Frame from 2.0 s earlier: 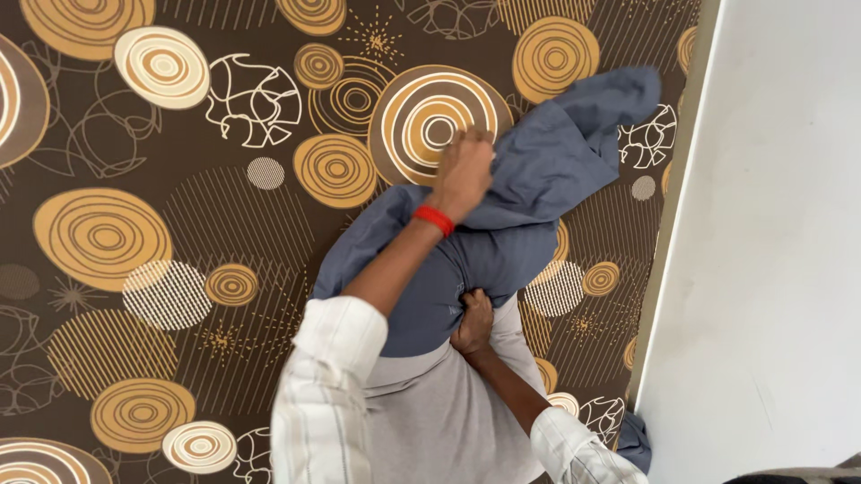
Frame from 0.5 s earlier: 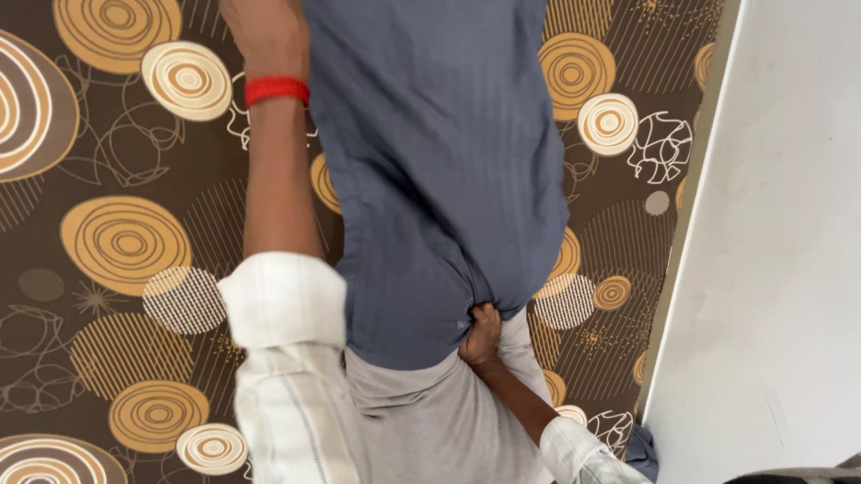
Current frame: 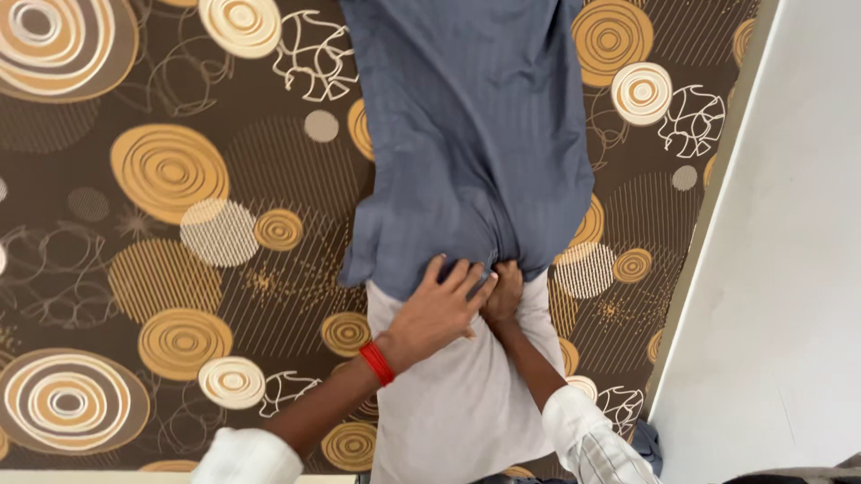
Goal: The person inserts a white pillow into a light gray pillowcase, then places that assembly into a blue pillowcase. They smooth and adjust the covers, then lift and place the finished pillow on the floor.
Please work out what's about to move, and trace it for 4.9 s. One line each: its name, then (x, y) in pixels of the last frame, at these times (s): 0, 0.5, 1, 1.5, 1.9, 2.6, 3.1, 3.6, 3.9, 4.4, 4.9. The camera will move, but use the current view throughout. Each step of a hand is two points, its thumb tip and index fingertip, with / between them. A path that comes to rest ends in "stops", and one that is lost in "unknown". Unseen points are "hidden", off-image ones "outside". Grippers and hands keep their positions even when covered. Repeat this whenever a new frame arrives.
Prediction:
blue pillowcase: (471, 134) (464, 169) (465, 177) (467, 166) (454, 172) (441, 181) (433, 185) (430, 192) (423, 192) (422, 201) (438, 184)
light gray pillow: (457, 383) (442, 377) (449, 384) (449, 384) (445, 398) (431, 405) (423, 415) (419, 413) (419, 413) (419, 413) (428, 397)
left hand: (473, 331)/(493, 274) (360, 248)/(361, 228) (341, 266)/(331, 240) (352, 301)/(352, 280) (346, 307)/(350, 291) (362, 305)/(358, 298) (375, 310)/(386, 292) (339, 293)/(333, 264) (340, 328)/(341, 311) (353, 328)/(355, 303) (372, 345)/(385, 332)
right hand: (489, 271)/(496, 265) (546, 264)/(543, 237) (574, 254)/(571, 235) (556, 273)/(564, 249) (543, 296)/(548, 272) (532, 303)/(531, 270) (499, 302)/(498, 279) (463, 325)/(458, 309) (433, 332)/(423, 301) (445, 347)/(444, 338) (387, 324)/(396, 291)

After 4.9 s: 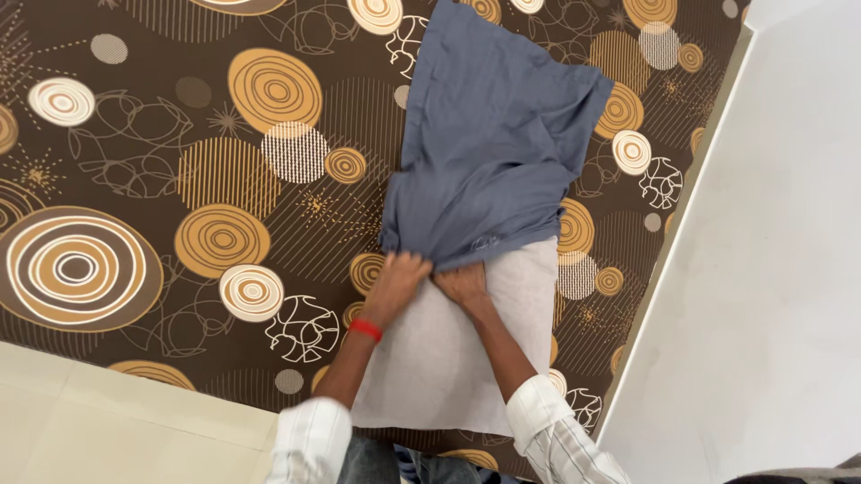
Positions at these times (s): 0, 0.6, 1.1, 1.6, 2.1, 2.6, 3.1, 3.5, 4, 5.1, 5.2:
blue pillowcase: (495, 141) (492, 150) (495, 153) (499, 152) (496, 137) (501, 151) (499, 166) (505, 168) (491, 161) (484, 198) (488, 199)
light gray pillow: (451, 336) (459, 343) (454, 342) (454, 340) (455, 328) (463, 345) (449, 321) (449, 319) (446, 318) (448, 371) (451, 371)
left hand: (412, 276)/(426, 265) (432, 260)/(446, 243) (453, 254)/(464, 241) (383, 262)/(390, 218) (390, 238)/(401, 221) (443, 270)/(447, 244) (556, 248)/(552, 241) (562, 272)/(564, 263) (565, 284)/(564, 284) (401, 284)/(401, 255) (406, 286)/(406, 260)
right hand: (425, 262)/(436, 236) (531, 244)/(541, 241) (475, 266)/(485, 246) (434, 253)/(442, 231) (449, 225)/(460, 210) (484, 249)/(493, 235) (503, 277)/(513, 262) (500, 280)/(510, 265) (497, 274)/(508, 260) (516, 277)/(525, 262) (525, 279)/(532, 268)

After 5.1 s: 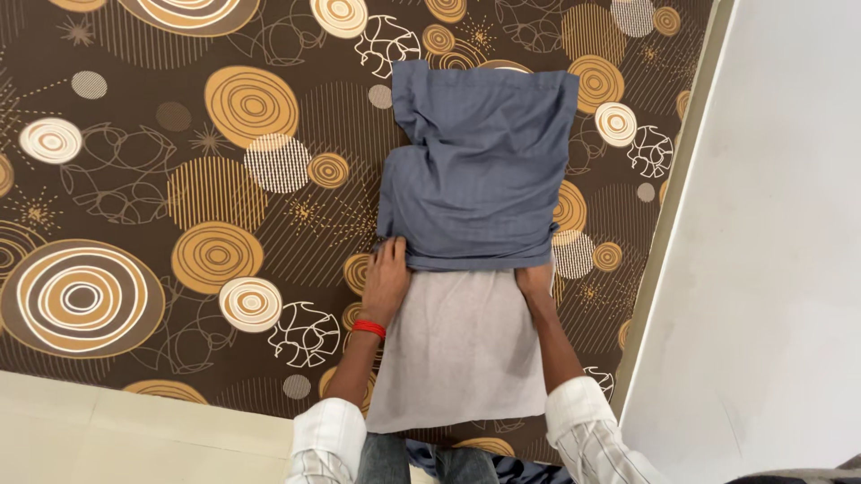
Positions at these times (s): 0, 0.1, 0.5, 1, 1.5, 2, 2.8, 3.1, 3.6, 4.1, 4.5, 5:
blue pillowcase: (478, 168) (481, 168) (474, 165) (478, 166) (486, 151) (483, 140) (496, 164) (481, 167) (470, 162) (491, 153) (494, 164) (492, 156)
light gray pillow: (460, 343) (463, 343) (462, 342) (465, 343) (459, 317) (458, 323) (456, 321) (447, 317) (443, 312) (441, 314) (450, 325) (457, 334)
left hand: (403, 263)/(399, 235) (408, 265)/(405, 239) (398, 267)/(398, 237) (400, 265)/(400, 242) (385, 245)/(391, 223) (400, 255)/(402, 235) (555, 284)/(568, 268) (554, 245)/(546, 240) (558, 239)/(558, 243) (523, 270)/(537, 251) (431, 242)/(439, 229) (502, 278)/(510, 261)
right hand: (517, 244)/(526, 228) (527, 245)/(533, 233) (541, 242)/(543, 247) (563, 252)/(566, 233) (557, 238)/(553, 226) (532, 259)/(540, 250) (482, 274)/(491, 256) (482, 278)/(492, 261) (484, 278)/(493, 262) (485, 275)/(494, 262) (458, 264)/(467, 249) (460, 266)/(469, 253)

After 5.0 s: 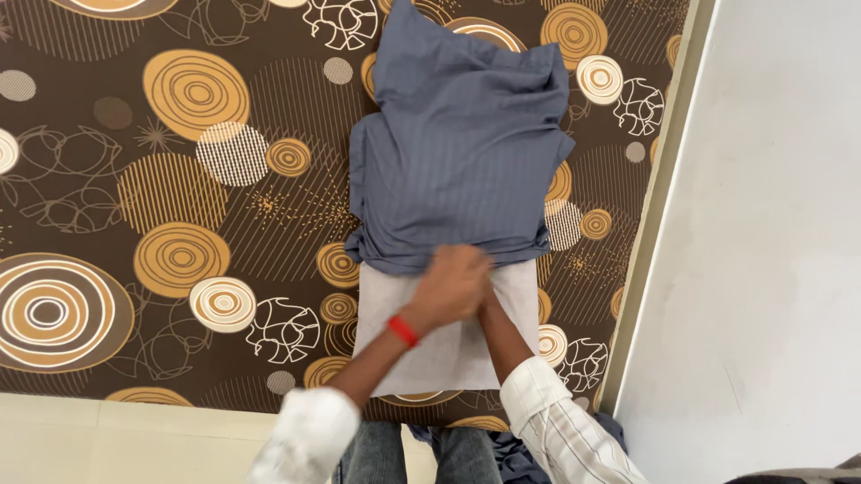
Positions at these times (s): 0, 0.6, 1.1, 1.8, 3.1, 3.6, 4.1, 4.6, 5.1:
blue pillowcase: (460, 151) (437, 144) (453, 142) (448, 152) (446, 154) (453, 148) (446, 156) (447, 147) (453, 146)
light gray pillow: (444, 336) (406, 313) (431, 330) (423, 326) (443, 333) (416, 321) (411, 315) (410, 302) (429, 317)
left hand: (478, 286)/(486, 267) (536, 250)/(533, 252) (479, 265)/(488, 251) (328, 242)/(332, 216) (431, 264)/(449, 244) (535, 253)/(530, 250) (545, 268)/(544, 264) (549, 280)/(546, 282) (428, 273)/(444, 250)
right hand: (444, 264)/(454, 249) (446, 263)/(456, 250) (448, 254)/(457, 243) (427, 253)/(439, 244) (463, 249)/(474, 246) (465, 264)/(476, 261) (467, 264)/(478, 262) (467, 254)/(478, 254) (492, 264)/(499, 267)

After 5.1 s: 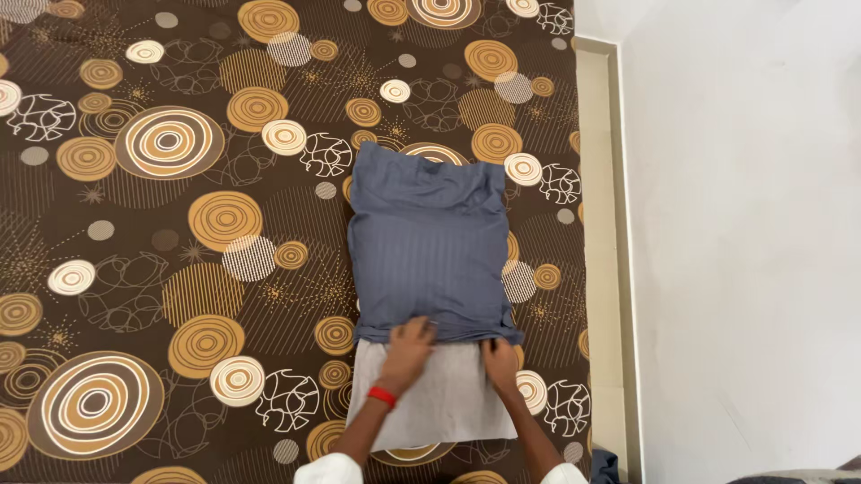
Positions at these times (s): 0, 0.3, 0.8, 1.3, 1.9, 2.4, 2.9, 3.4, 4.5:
blue pillowcase: (430, 246) (424, 241) (405, 244) (415, 351) (423, 363) (422, 327) (433, 354) stops
light gray pillow: (437, 390) (432, 386) (433, 386) (479, 287) (514, 195) (494, 224) (525, 221) (502, 234) (478, 262)
left hand: (428, 346)/(437, 323) (360, 324)/(359, 301) (332, 314)/(338, 298) (331, 255)/(343, 246) (310, 231)/(315, 204) (319, 203)/(320, 201) (335, 200)/(345, 184) (335, 224)/(343, 216) (358, 250)/(354, 232)
right hand: (481, 332)/(489, 335) (496, 322)/(513, 302) (522, 297)/(515, 289) (567, 262)/(559, 255) (600, 248)/(588, 239) (642, 254)/(644, 227) (647, 255)/(645, 236) (646, 254)/(634, 250) (595, 283)/(575, 268)

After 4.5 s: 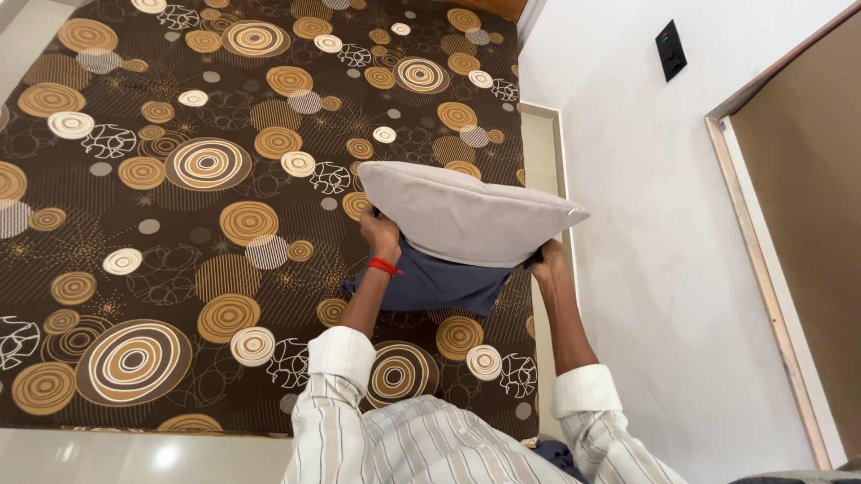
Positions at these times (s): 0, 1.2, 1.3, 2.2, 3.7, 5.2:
blue pillowcase: (437, 284) (434, 282) (443, 277) (457, 244) (442, 218) (434, 262)
light gray pillow: (464, 215) (470, 211) (482, 209) hidden hidden hidden
left hand: (385, 208)/(382, 198) (384, 201)/(376, 201) (385, 187)/(382, 180) (375, 177)/(375, 168) (364, 275)/(373, 259) (379, 315)/(375, 290)
right hand: (543, 225)/(530, 220) (562, 231)/(564, 229) (574, 219)/(571, 221) (593, 211)/(592, 215) (523, 288)/(517, 284) (497, 303)/(502, 299)

